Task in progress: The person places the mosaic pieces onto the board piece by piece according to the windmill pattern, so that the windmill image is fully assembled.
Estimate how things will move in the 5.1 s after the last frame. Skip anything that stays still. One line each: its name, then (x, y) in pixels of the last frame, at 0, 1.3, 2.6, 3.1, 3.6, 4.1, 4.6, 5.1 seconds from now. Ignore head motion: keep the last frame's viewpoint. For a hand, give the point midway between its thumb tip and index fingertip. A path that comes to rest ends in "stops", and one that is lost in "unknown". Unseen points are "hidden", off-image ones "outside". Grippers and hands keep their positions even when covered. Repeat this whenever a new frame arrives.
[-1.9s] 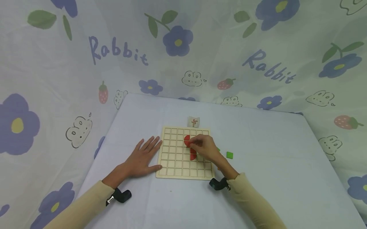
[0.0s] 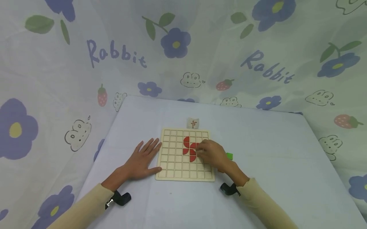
red quarter-circle tile: hidden (221, 158) (193, 146) (183, 146) (178, 150) (177, 152) (177, 151) hidden
right hand: (193, 154) (219, 165) (192, 148) (180, 146) (173, 150) (172, 154) stops

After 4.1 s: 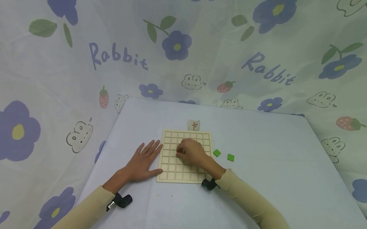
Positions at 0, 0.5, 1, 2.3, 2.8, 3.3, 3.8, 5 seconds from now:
green square tile: (217, 153) (217, 153) (217, 153) (216, 152) (217, 151) (194, 155) (185, 160) (186, 160)
right hand: (172, 155) (173, 157) (174, 156) (213, 156) (215, 154) (191, 158) (182, 164) (194, 166)

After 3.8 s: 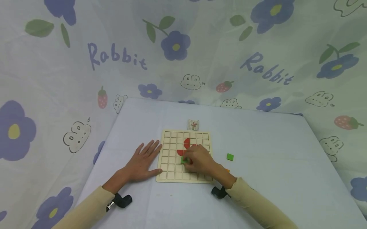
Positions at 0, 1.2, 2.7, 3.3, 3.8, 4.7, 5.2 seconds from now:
orange square tile: (228, 170) hidden (218, 167) (188, 164) (184, 166) stops
right hand: (182, 164) (194, 166) (216, 172) (185, 166) (181, 169) (181, 171) (181, 172)

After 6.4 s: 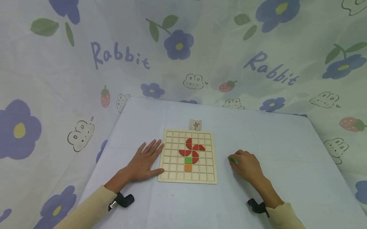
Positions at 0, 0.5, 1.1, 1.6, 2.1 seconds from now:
green square tile: (232, 160) (224, 178) (220, 175) (194, 176) (186, 174)
right hand: (228, 163) (222, 164) (217, 179) (192, 180) (181, 177)

